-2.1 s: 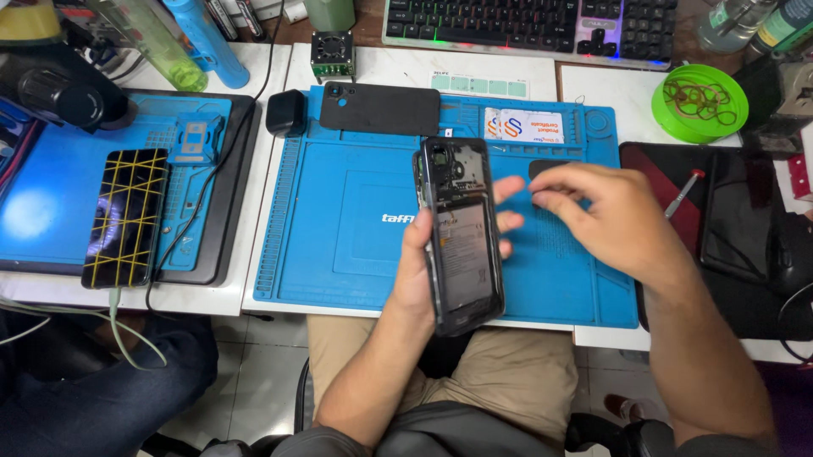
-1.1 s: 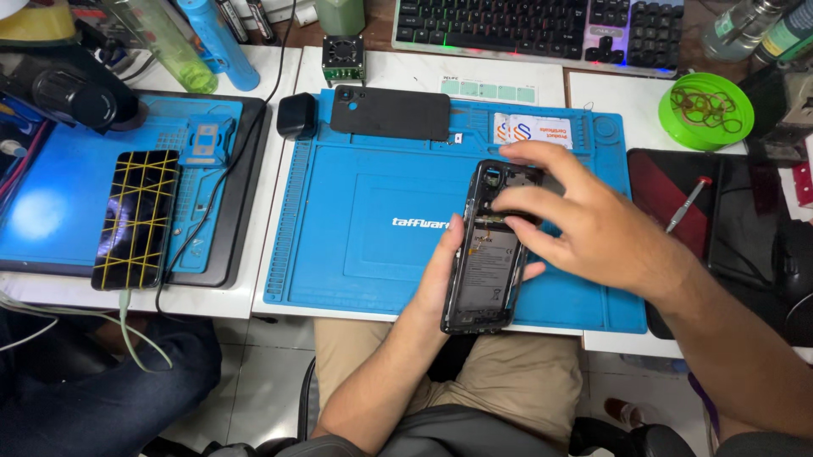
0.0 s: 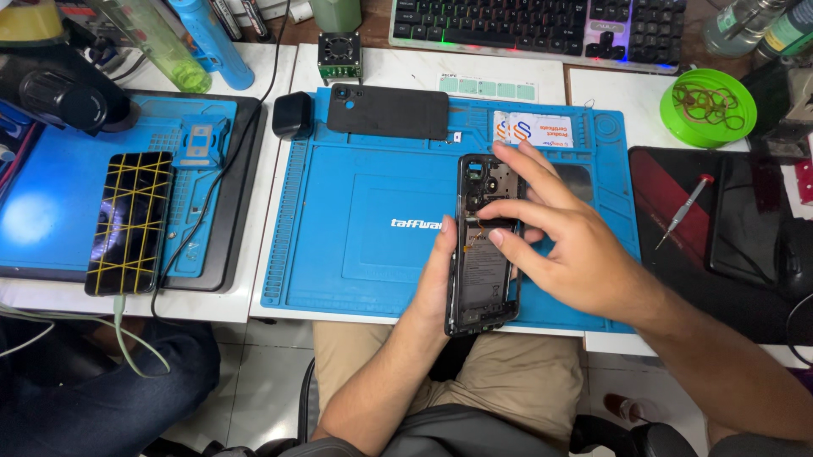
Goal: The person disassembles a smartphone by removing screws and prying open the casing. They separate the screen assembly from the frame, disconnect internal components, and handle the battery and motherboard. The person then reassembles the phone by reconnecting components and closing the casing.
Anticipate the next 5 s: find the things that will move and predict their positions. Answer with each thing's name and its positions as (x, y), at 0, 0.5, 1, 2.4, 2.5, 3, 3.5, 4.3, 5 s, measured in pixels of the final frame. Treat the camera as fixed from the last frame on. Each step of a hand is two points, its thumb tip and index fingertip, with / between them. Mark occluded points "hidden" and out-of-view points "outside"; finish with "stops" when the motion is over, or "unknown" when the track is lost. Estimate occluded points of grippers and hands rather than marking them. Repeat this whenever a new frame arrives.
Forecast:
opened smartphone body with battery and motherboard: (486, 246) (489, 247) (486, 257) (421, 246) (390, 241) (401, 239) (433, 243) (451, 254) (459, 254)
black phone inner frame: (488, 244) (491, 245) (497, 240) (478, 212) (464, 176) (374, 109) (371, 118) stops
left hand: (442, 218)/(510, 222) (451, 215)/(514, 232) (450, 217)/(509, 210) (361, 214)/(429, 178) (333, 218)/(398, 172) (345, 210)/(411, 173) (381, 210)/(453, 182) (400, 220)/(475, 199) (419, 231)/(476, 222)
right hand: (495, 240)/(481, 223) (491, 237)/(494, 221) (513, 220)/(516, 146) (511, 241)/(492, 169) (507, 214)/(496, 136) (409, 143)/(402, 74) (527, 246)/(525, 220) (526, 202)/(523, 183) (484, 246)/(486, 225)

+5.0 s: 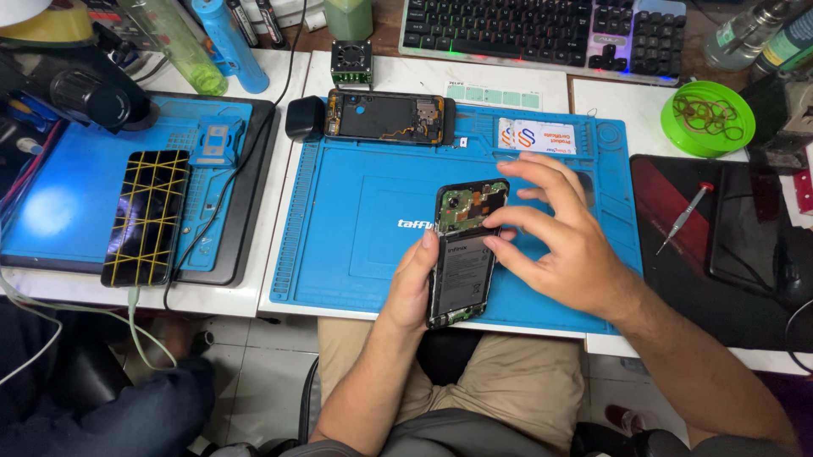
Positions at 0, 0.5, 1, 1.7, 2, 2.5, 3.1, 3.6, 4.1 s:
opened smartphone body with battery and motherboard: (465, 254) (468, 253) (466, 256) (479, 261) (490, 264) (495, 286) (509, 274) (514, 286) (518, 295)
left hand: (427, 230)/(482, 223) (446, 235)/(482, 214) (424, 227)/(482, 221) (442, 229)/(493, 231) (446, 225)/(485, 209) (524, 270)/(498, 215) (514, 249)/(504, 198) (491, 249)/(505, 206) (492, 268)/(508, 217)
right hand: (489, 245)/(491, 225) (491, 240)/(494, 223) (488, 253)/(491, 225) (506, 269)/(507, 254) (514, 269)/(515, 229) (531, 280)/(539, 237) (542, 272)/(550, 242) (545, 282)/(547, 265) (554, 291)/(559, 213)

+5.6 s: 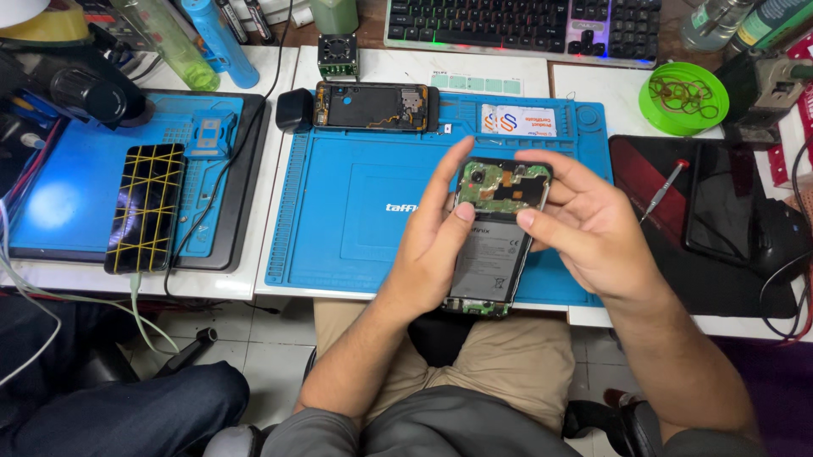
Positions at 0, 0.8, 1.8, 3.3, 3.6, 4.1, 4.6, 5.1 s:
opened smartphone body with battery and motherboard: (494, 236) (503, 215) (495, 219) (499, 193) (506, 198) (501, 190) (481, 200) (482, 201)
left hand: (471, 205)/(472, 139) (478, 171)/(487, 117) (478, 179)/(480, 123) (477, 268)/(475, 225) (477, 275)/(477, 229) (461, 251)/(463, 199) (475, 179)/(477, 155) (476, 178)/(477, 160)
right hand: (527, 217)/(520, 157) (529, 191)/(519, 134) (522, 198)/(514, 143) (534, 179)/(528, 148) (533, 175)/(527, 140) (528, 171)/(516, 128) (509, 181)/(498, 131) (503, 180)/(500, 130)

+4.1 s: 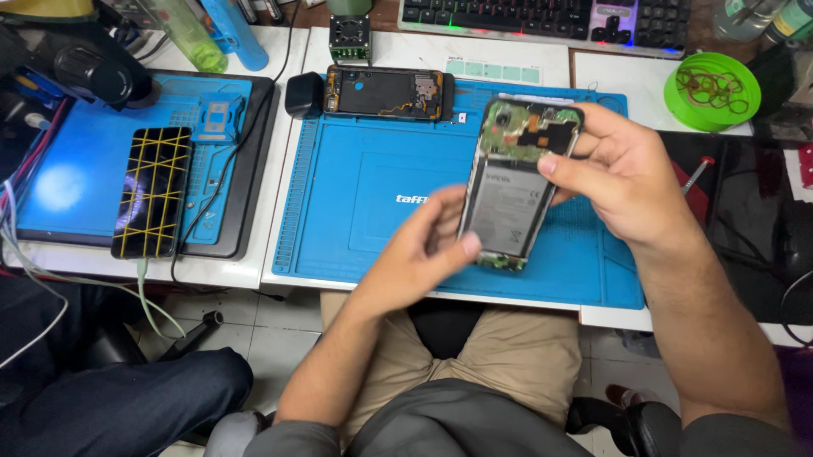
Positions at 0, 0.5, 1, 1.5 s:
opened smartphone body with battery and motherboard: (518, 184) (497, 194) (497, 195) (492, 199)
left hand: (474, 246)/(477, 192) (492, 172)/(494, 146) (493, 170)/(494, 151) (489, 171)/(489, 157)
right hand: (548, 165)/(538, 119) (528, 174)/(517, 121) (520, 173)/(519, 120) (512, 171)/(511, 128)

